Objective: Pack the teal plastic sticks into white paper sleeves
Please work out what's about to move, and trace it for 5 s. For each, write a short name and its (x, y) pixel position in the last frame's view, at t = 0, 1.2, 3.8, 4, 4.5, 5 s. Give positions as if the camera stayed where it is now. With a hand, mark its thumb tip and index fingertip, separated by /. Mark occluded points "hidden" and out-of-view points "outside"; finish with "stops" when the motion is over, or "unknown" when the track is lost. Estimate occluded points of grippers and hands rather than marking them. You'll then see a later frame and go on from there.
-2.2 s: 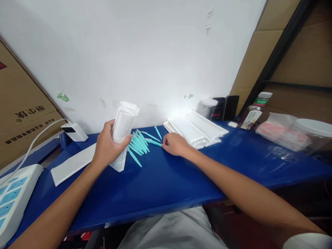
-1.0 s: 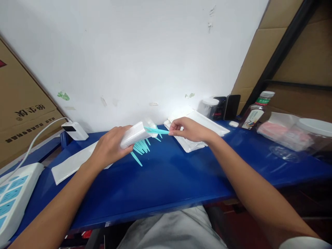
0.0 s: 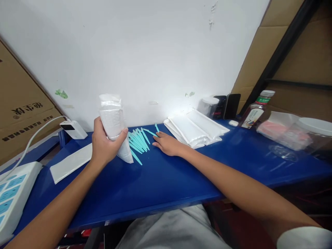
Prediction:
white padded paper sleeve: (115, 129) (126, 132) (131, 129) (139, 137) (144, 147) (143, 151)
small bunch of teal plastic sticks: (154, 132) (158, 138) hidden hidden hidden hidden
left hand: (126, 130)/(112, 120) (133, 140)/(123, 121) (139, 141)/(127, 122) (141, 148)/(140, 127) (145, 155)/(149, 136) (143, 157)/(149, 137)
right hand: (153, 144)/(153, 140) (172, 140)/(168, 141) (156, 135)/(153, 137) (163, 118)/(163, 118) (166, 145)/(165, 149) unknown

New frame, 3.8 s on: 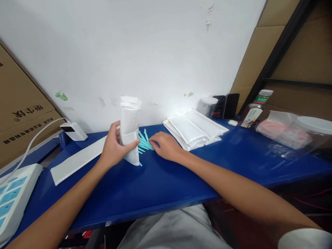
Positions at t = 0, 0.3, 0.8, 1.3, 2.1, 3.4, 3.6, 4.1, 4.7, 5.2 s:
white padded paper sleeve: (130, 130) (138, 138) (143, 148) (142, 151) (141, 151) (141, 148) (143, 145) (141, 147) stops
left hand: (138, 141)/(126, 123) (141, 149)/(139, 127) (145, 156)/(149, 136) (142, 158)/(148, 137) (143, 158)/(147, 136) (146, 155)/(146, 143) (145, 153)/(144, 141) (147, 156)/(145, 145) (148, 157)/(144, 149) (147, 156)/(141, 152)
right hand: (155, 135)/(152, 138) (162, 118)/(161, 119) (165, 146)/(164, 150) unknown

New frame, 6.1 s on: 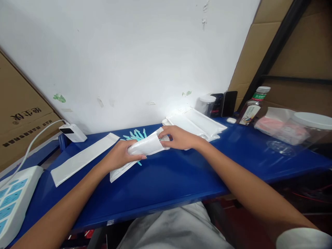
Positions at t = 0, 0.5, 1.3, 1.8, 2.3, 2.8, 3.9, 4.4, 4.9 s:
white padded paper sleeve: (140, 149) (141, 150) (124, 134) (123, 131) (119, 129) (133, 130) (154, 111) (192, 122) (192, 121)
left hand: (146, 158)/(141, 152) (146, 158)/(141, 154) (132, 136)/(123, 131) (132, 134)/(117, 131) (136, 136)/(121, 124) (142, 143)/(139, 139) (149, 149)/(147, 152) (143, 143)/(140, 144) unknown
right hand: (162, 144)/(158, 144) (162, 144)/(163, 148) (173, 117)/(173, 124) (150, 146)/(154, 146) (143, 154)/(148, 158) (144, 148)/(145, 145) (163, 123)/(161, 118) (196, 122)/(200, 118) (157, 142)/(159, 140)

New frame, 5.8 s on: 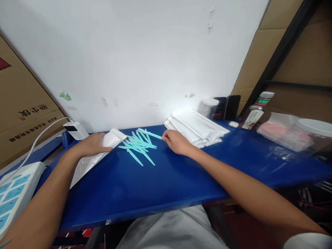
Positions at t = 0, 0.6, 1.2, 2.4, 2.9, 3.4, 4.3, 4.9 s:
white padded paper sleeve: (104, 149) (123, 140) (128, 139) (119, 133) (118, 136) (133, 141) (108, 123) (109, 123)
small bunch of teal plastic sticks: hidden hidden hidden (153, 144) (158, 129) (155, 139) hidden hidden
right hand: (164, 137)/(164, 140) (165, 137)/(166, 140) (154, 135)/(148, 132) (162, 145)/(165, 148) (171, 130)/(172, 134) (161, 138)/(161, 140) (154, 147)/(157, 148) (153, 143)/(156, 143)

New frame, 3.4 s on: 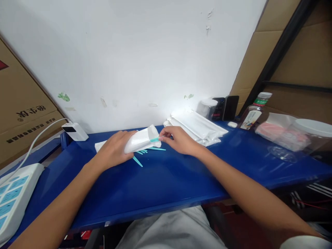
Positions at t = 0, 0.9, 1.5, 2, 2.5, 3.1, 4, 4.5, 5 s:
white padded paper sleeve: (132, 142) (108, 125) (108, 124) (114, 130) (133, 143) (135, 139) (114, 128) (100, 128) (104, 128)
small bunch of teal plastic sticks: hidden hidden hidden (155, 136) (175, 118) (162, 121) hidden hidden hidden
left hand: (133, 151)/(139, 134) (119, 129)/(107, 120) (119, 128)/(107, 121) (118, 137)/(112, 122) (133, 151)/(136, 135) (136, 146)/(137, 130) (124, 132)/(114, 121) (112, 124)/(101, 118) (116, 125)/(105, 120)
right hand: (160, 139)/(160, 141) (153, 148)/(156, 149) (153, 144)/(155, 144) (163, 134)/(166, 138) (175, 111)/(178, 119) (164, 122)/(166, 128) (165, 124)/(160, 120) (137, 169)/(133, 157) unknown

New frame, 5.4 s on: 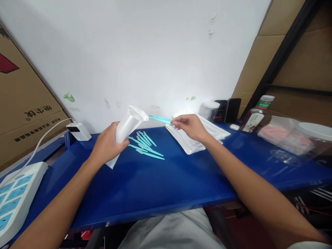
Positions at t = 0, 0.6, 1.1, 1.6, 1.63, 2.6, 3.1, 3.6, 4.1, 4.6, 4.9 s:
white padded paper sleeve: (124, 131) (132, 139) (129, 131) (118, 128) (118, 128) (135, 145) (136, 145) (105, 127) (107, 128) (109, 128) (117, 128)
small bunch of teal plastic sticks: (160, 120) (156, 130) hidden hidden hidden hidden hidden hidden hidden hidden hidden
small bunch of teal plastic sticks: (152, 154) (152, 154) (152, 154) (147, 152) (147, 152) (155, 138) (158, 140) hidden hidden hidden hidden
left hand: (128, 139)/(123, 125) (131, 147)/(134, 131) (132, 138)/(127, 126) (125, 133)/(116, 124) (125, 133)/(115, 123) (136, 152)/(141, 137) (136, 152)/(143, 136) (117, 128)/(106, 118) (119, 127)/(107, 119) (120, 129)/(109, 119) (127, 132)/(116, 122)
right hand: (171, 123)/(171, 125) (169, 130)/(166, 132) (166, 127)/(161, 127) (155, 154)/(158, 154) (156, 154)/(159, 154) (166, 137)/(169, 140) (163, 137)/(163, 140) (151, 146)/(146, 140) (153, 154)/(154, 155) (158, 151)/(160, 149) (166, 150)/(164, 151)

